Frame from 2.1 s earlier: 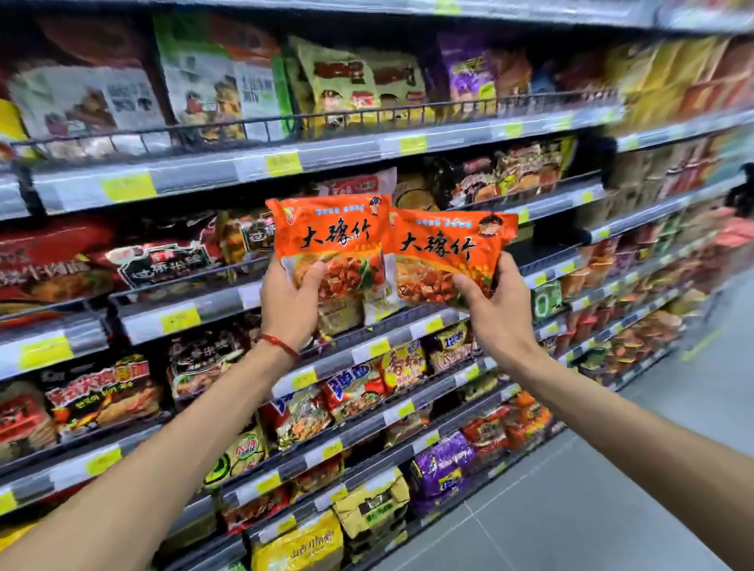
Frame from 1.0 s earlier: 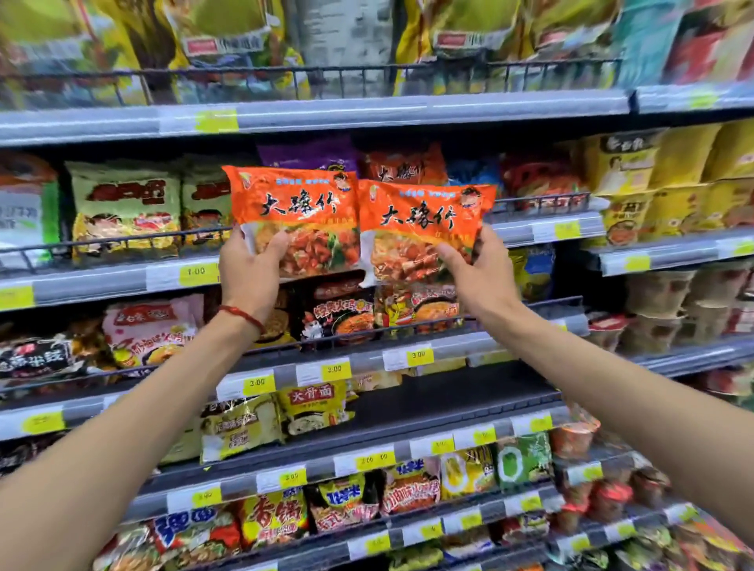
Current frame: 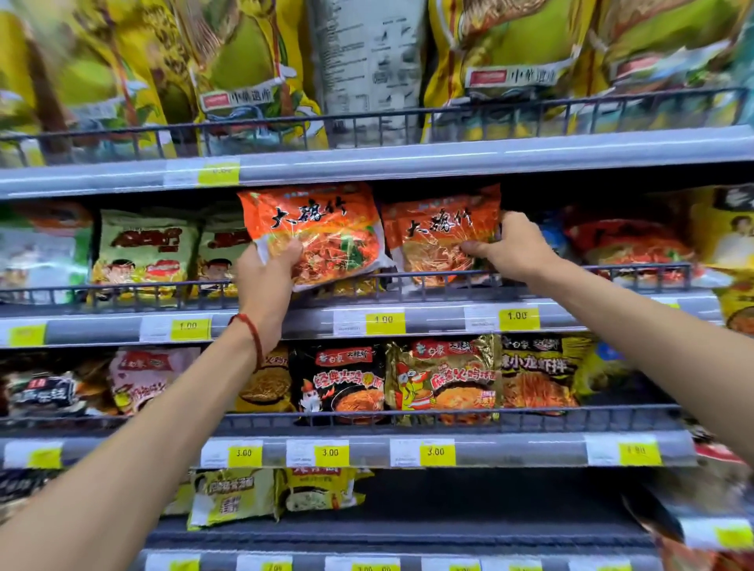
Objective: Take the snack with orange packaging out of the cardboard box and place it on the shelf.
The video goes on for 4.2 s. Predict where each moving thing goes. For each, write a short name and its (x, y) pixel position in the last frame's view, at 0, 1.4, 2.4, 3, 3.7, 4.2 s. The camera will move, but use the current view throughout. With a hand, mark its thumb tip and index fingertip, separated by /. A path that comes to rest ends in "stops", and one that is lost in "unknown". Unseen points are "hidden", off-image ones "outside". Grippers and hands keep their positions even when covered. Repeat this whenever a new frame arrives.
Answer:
orange snack packet: (317, 233) (443, 235) (446, 253) hidden hidden hidden
left hand: (297, 239)/(292, 246) (426, 248)/(378, 217) (321, 466)/(303, 467) outside outside outside
right hand: (463, 241)/(485, 244) (495, 274)/(498, 269) (387, 463)/(407, 452) outside outside outside

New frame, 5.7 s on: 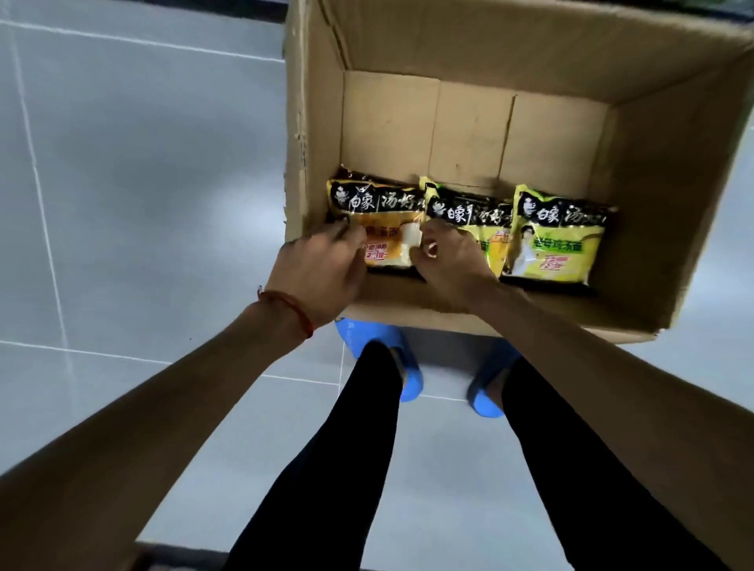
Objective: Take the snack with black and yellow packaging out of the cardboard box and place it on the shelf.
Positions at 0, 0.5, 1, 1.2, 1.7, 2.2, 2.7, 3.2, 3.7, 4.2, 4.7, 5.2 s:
black and orange-yellow noodle packet: (377, 223) (378, 225) (369, 232) (370, 231) (451, 227) (457, 228) (450, 230) (494, 219) outside hidden hidden hidden
black and orange-yellow noodle packet: hidden hidden (379, 180) (379, 180) (382, 216) (382, 225) (387, 229) (459, 240) hidden hidden hidden hidden
left hand: (360, 251)/(357, 245) (363, 248)/(359, 247) (364, 245)/(362, 244) (364, 246)/(361, 244) (375, 231)/(345, 203) (393, 236)/(351, 207) (391, 235)/(359, 217) (455, 260)/(392, 235) unknown
right hand: (415, 248)/(419, 235) (387, 247)/(404, 227) (383, 240)/(410, 228) (398, 238)/(420, 226) (521, 228)/(530, 214) (529, 223)/(539, 216) (527, 227)/(539, 221) outside unknown

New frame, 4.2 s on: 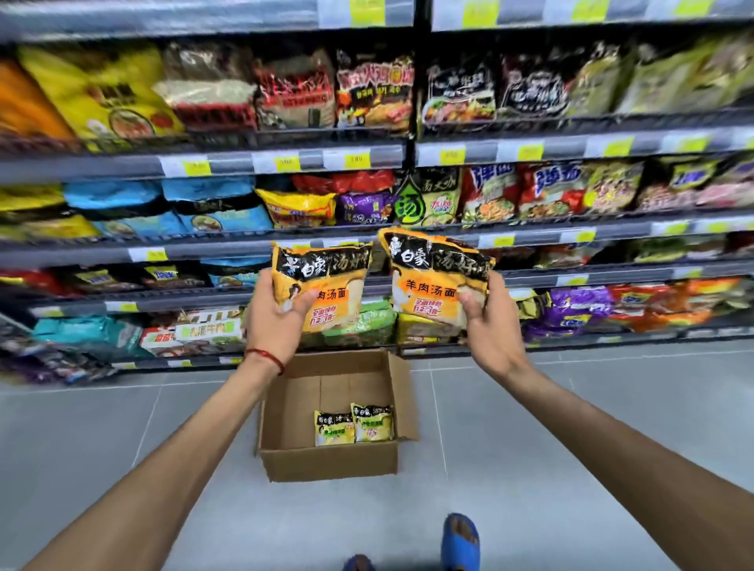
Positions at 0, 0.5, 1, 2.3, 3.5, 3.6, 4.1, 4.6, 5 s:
black and orange-yellow noodle packet: (435, 278) (652, 192) (738, 121) outside outside outside outside hidden hidden
black and orange-yellow noodle packet: (322, 284) (511, 188) (618, 109) outside (747, 81) (750, 80) outside outside outside
left hand: (318, 286)/(293, 281) (522, 179)/(475, 167) (638, 95)/(590, 71) outside outside/(691, 76) outside/(695, 75) outside/(733, 74) outside outside
right hand: (464, 287)/(469, 280) (700, 199)/(699, 195) outside outside outside outside outside outside outside

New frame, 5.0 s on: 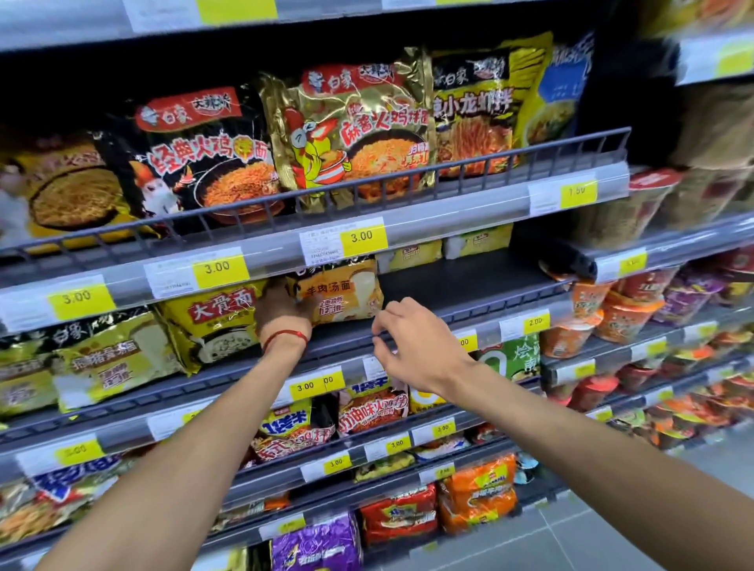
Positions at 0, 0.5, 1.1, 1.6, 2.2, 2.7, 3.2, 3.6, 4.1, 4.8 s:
left hand: (321, 290)/(294, 293) (296, 330)/(285, 327) outside outside outside outside outside outside outside outside
right hand: (377, 336)/(379, 334) (361, 358)/(363, 349) outside outside outside outside outside outside outside outside

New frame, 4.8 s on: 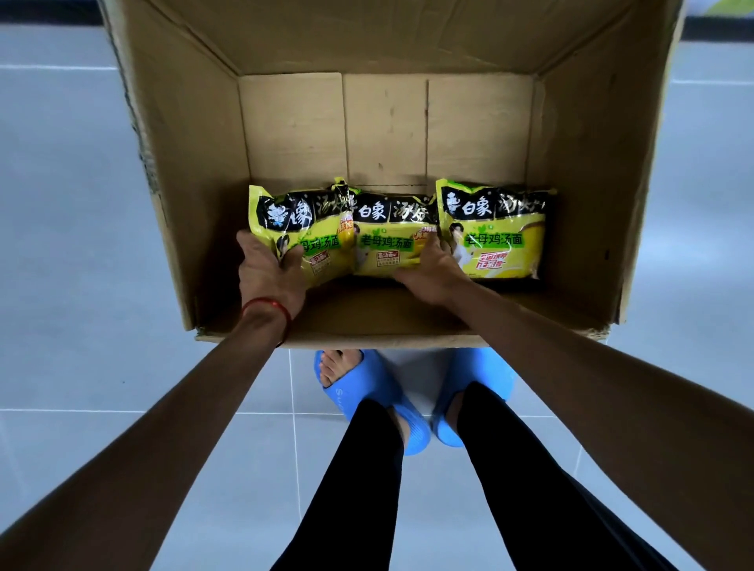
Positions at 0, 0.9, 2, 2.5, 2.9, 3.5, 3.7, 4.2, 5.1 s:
black and yellow-green noodle packet: (303, 232) (280, 233) hidden hidden hidden hidden hidden hidden hidden
left hand: (294, 247)/(261, 242) (277, 249)/(241, 250) unknown
right hand: (391, 269)/(432, 228) (403, 250)/(418, 241) unknown

